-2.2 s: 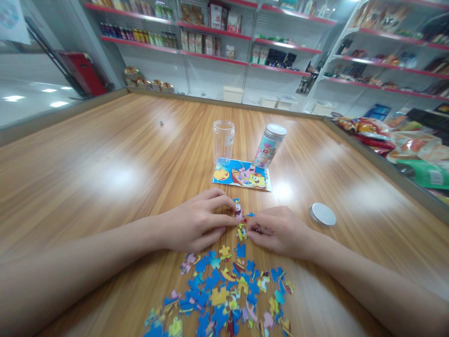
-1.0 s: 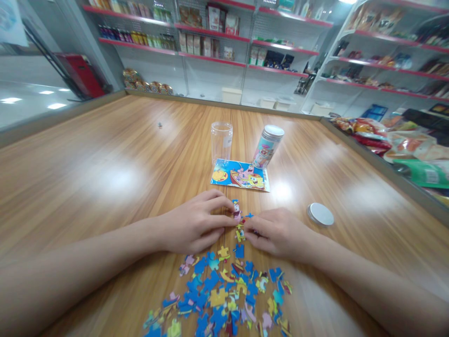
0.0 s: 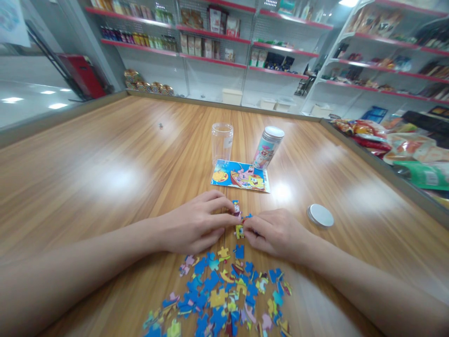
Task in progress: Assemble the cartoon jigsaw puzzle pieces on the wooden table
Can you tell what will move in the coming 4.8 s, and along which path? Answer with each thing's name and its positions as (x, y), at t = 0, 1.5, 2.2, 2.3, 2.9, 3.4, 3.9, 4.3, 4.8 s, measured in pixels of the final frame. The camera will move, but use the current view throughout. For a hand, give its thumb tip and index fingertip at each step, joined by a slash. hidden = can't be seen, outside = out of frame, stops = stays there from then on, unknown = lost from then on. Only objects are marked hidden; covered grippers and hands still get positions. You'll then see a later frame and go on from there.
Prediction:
left hand: (221, 230)/(243, 226) (222, 230)/(243, 224) (222, 228)/(237, 226) (221, 226)/(239, 227) (220, 226)/(234, 232) (217, 221)/(234, 231) (219, 223)/(235, 232) (220, 225)/(233, 232) (215, 225)/(237, 229)
right hand: (248, 229)/(250, 233) (249, 230)/(251, 233) (254, 225)/(250, 225) (255, 226)/(247, 225) (256, 230)/(256, 237) (259, 235)/(258, 241) (253, 227)/(244, 224) (255, 220)/(247, 214) (256, 218)/(249, 214)

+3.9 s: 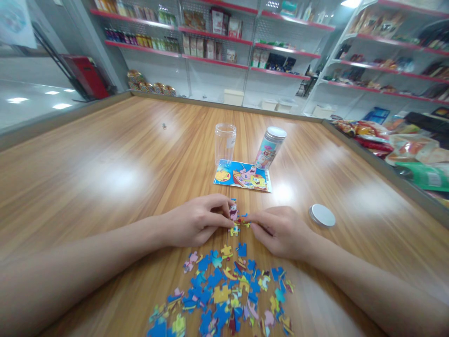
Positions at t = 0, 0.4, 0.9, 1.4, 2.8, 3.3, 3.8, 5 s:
yellow and white puzzle piece: (264, 282) (264, 282) (264, 282) (264, 282) (264, 282) (264, 282) (262, 283) (243, 226)
right hand: (256, 226)/(246, 223) (257, 219)/(249, 213) (258, 217)/(251, 213) (262, 227)/(253, 230) unknown

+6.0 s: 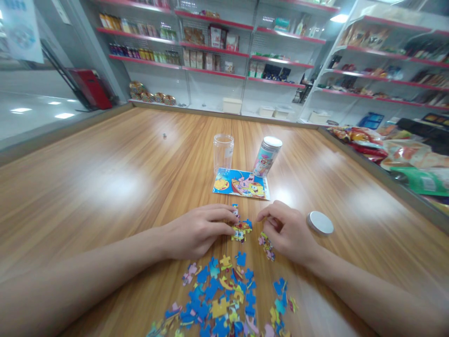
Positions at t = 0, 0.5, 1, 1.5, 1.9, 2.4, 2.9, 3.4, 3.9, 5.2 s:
left hand: (222, 232)/(241, 237) (206, 197)/(200, 214) (211, 212)/(200, 226) (205, 222)/(210, 232) (208, 220)/(213, 230) (215, 229)/(238, 234) (217, 232)/(241, 238) (216, 228)/(239, 230) stops
right hand: (269, 225)/(259, 223) (271, 213)/(268, 218) (271, 221)/(267, 226) (262, 228)/(254, 232) (259, 227)/(249, 231) (260, 235)/(246, 239) (260, 238)/(242, 240) (266, 226)/(252, 224) (264, 229)/(252, 227) (262, 230)/(250, 229)

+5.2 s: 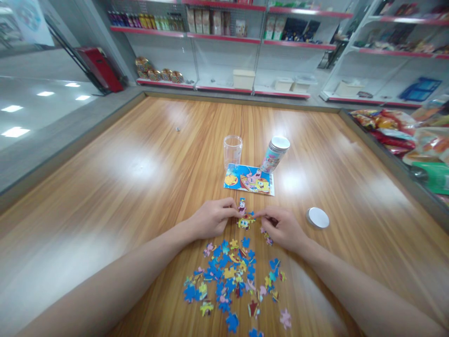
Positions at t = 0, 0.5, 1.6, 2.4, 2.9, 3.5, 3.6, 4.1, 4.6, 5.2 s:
small bunch of pink and yellow puzzle pieces: (267, 236) (267, 236) (267, 236) (267, 236) (263, 236) (263, 240) (263, 242) (262, 252) stops
right hand: (264, 221)/(255, 220) (265, 220)/(255, 220) (262, 223)/(250, 224) (266, 220)/(258, 221) (265, 224)/(259, 227) (266, 220)/(259, 223) (265, 222)/(259, 225) (264, 237)/(257, 241) (265, 239)/(257, 245) (270, 225)/(262, 230)

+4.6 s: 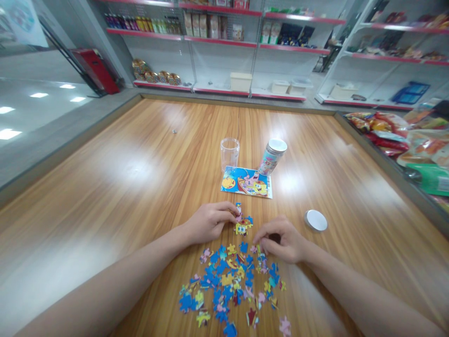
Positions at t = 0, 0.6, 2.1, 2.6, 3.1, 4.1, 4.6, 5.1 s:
partly assembled puzzle section: (241, 222) (241, 222) (241, 222) (241, 222) (241, 222) (241, 222) (246, 211) (246, 206)
yellow puzzle piece: (203, 319) (203, 319) (203, 319) (203, 319) (203, 319) (237, 242) (249, 215) (246, 214)
left hand: (225, 219)/(239, 226) (223, 220)/(239, 226) (225, 216)/(240, 222) (226, 215)/(240, 222) (227, 215)/(241, 221) (227, 217)/(240, 220) (230, 217)/(244, 217) (228, 218)/(244, 218)
right hand: (263, 243)/(255, 249) (268, 228)/(260, 234) (251, 281)/(247, 285) (239, 316)/(230, 306) outside/(212, 327) (189, 328)/(202, 326) (252, 215)/(253, 211) (251, 216)/(249, 214)

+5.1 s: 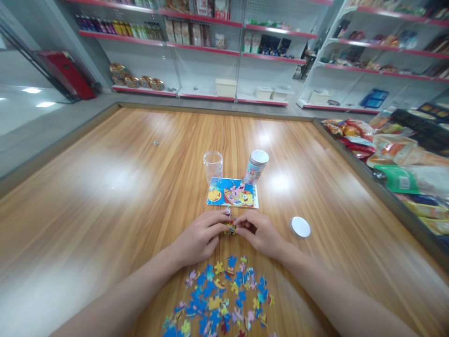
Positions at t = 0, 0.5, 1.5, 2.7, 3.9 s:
yellow puzzle piece: (233, 227) (232, 233) (233, 239) stops
left hand: (214, 233)/(232, 232) (215, 233)/(234, 232) (214, 238)/(232, 237) (217, 238)/(232, 241) (218, 236)/(232, 240)
right hand: (238, 229)/(236, 227) (237, 233)/(233, 234) (237, 243)/(235, 234) (241, 239)/(242, 242) (240, 240)/(241, 241)

